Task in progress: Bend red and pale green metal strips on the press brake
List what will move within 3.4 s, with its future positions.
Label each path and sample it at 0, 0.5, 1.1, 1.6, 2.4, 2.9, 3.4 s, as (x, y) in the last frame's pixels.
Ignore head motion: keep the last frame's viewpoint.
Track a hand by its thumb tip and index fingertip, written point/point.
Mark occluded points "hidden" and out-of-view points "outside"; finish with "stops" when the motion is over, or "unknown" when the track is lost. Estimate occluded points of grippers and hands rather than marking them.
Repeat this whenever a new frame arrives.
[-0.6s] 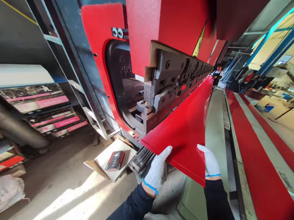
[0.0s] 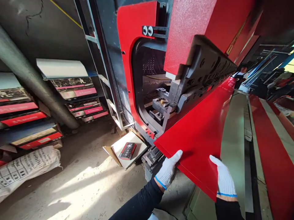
left hand: (181, 150)/(180, 143) (182, 155)/(178, 145) (182, 155)/(180, 144) (183, 156)/(181, 147) (183, 151)/(183, 150) unknown
right hand: (211, 154)/(208, 154) (210, 157)/(209, 151) (210, 156)/(212, 153) (207, 156)/(211, 157) (220, 142)/(212, 145) (213, 135)/(218, 123) (216, 134)/(219, 131)

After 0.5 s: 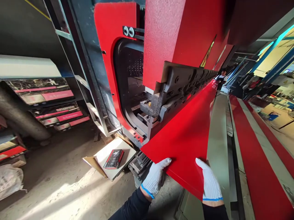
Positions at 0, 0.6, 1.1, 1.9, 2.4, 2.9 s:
left hand: (169, 159)/(166, 149) (170, 160)/(167, 148) (170, 160)/(169, 150) (170, 155)/(170, 154) unknown
right hand: (196, 157)/(196, 152) (196, 156)/(199, 153) (194, 157)/(198, 157) (204, 143)/(197, 145) (196, 136)/(200, 125) (198, 136)/(202, 132)

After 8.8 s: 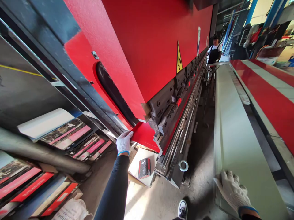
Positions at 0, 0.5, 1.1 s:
left hand: (133, 132)/(131, 131) (128, 125)/(128, 124) (126, 120)/(126, 116)

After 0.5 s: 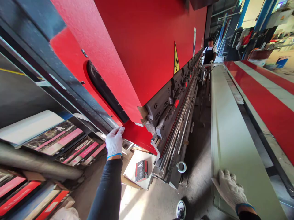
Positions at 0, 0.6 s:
left hand: (124, 128)/(124, 127) (122, 122)/(121, 118)

